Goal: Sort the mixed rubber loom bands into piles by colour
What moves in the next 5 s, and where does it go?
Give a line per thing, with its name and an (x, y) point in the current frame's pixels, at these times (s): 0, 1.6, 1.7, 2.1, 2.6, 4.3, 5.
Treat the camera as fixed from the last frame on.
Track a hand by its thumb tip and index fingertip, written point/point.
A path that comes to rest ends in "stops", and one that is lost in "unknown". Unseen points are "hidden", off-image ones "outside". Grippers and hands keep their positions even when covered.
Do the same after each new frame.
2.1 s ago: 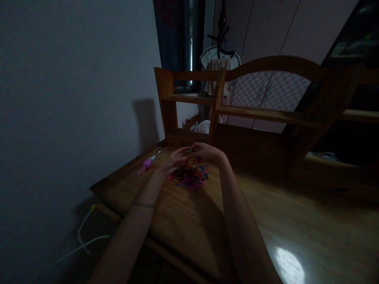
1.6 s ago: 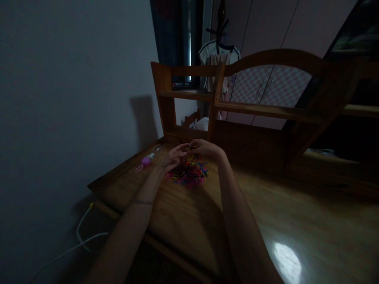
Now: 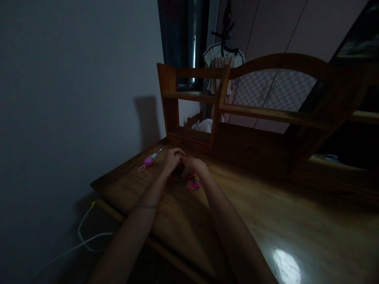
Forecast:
left hand: (179, 156)/(185, 155) (167, 146)/(173, 151) (166, 146)/(172, 151) (166, 146)/(172, 150) (166, 147)/(172, 151) (194, 164)/(195, 165) (185, 153)/(187, 158)

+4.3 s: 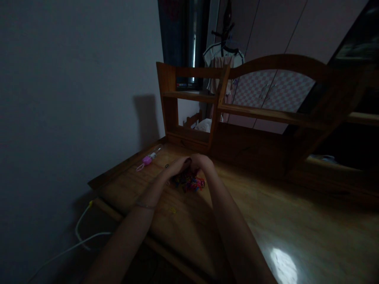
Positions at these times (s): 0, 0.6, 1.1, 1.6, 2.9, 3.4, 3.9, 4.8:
left hand: (193, 164)/(194, 164) (184, 152)/(186, 157) (174, 145)/(180, 154) (181, 153)/(183, 152) unknown

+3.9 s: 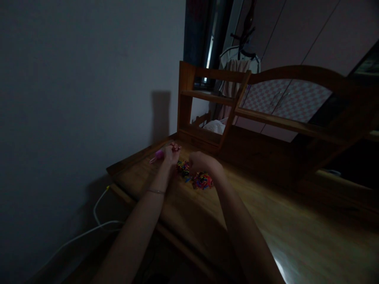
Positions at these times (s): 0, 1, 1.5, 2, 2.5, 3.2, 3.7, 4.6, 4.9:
left hand: (173, 141)/(175, 141) (182, 150)/(185, 149) (179, 147)/(181, 147) (174, 140)/(175, 141) (174, 148)/(174, 146) stops

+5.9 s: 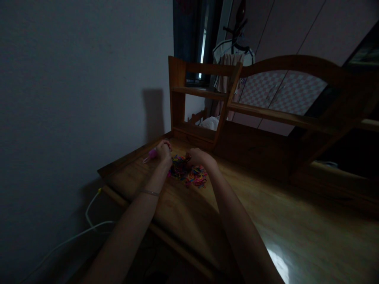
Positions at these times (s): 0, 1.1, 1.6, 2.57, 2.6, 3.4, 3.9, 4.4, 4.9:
right hand: (190, 166)/(186, 161) (195, 152)/(186, 151) (192, 154)/(187, 149) (189, 155)/(186, 153) (189, 155)/(186, 152) (183, 171)/(180, 162) (185, 160)/(185, 156) (191, 174)/(186, 162) (195, 159)/(190, 158)

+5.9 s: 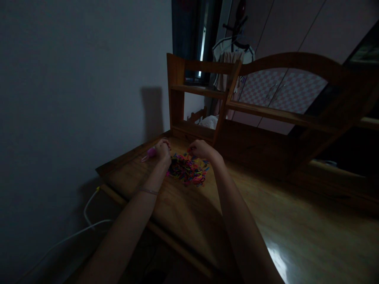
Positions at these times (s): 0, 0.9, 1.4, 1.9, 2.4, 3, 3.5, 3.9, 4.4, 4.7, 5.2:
left hand: (168, 146)/(169, 144) (168, 146)/(169, 144) (168, 146)/(169, 143) (168, 146)/(169, 143) (168, 146)/(169, 144) (170, 145)/(171, 143) (167, 149)/(171, 149) (171, 152)/(174, 155) (191, 154)/(194, 155) (190, 153)/(192, 151) (191, 174)/(193, 160)
right hand: (192, 154)/(189, 154) (181, 163)/(177, 159) (191, 154)/(188, 155) (195, 156)/(190, 155) (190, 153)/(189, 154) (194, 130)/(191, 132) (204, 156)/(207, 153) (200, 156)/(200, 155) unknown

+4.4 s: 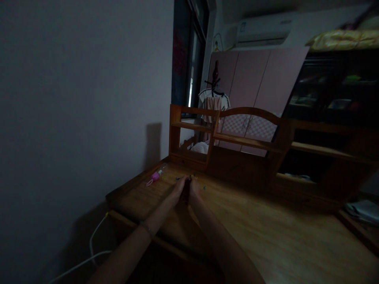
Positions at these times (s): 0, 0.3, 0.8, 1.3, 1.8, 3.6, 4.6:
left hand: (190, 176)/(192, 177) (189, 175)/(191, 173) (191, 192)/(192, 180) (186, 180)/(188, 176) (194, 171)/(194, 171) (195, 181)/(195, 178) (184, 192)/(188, 183)

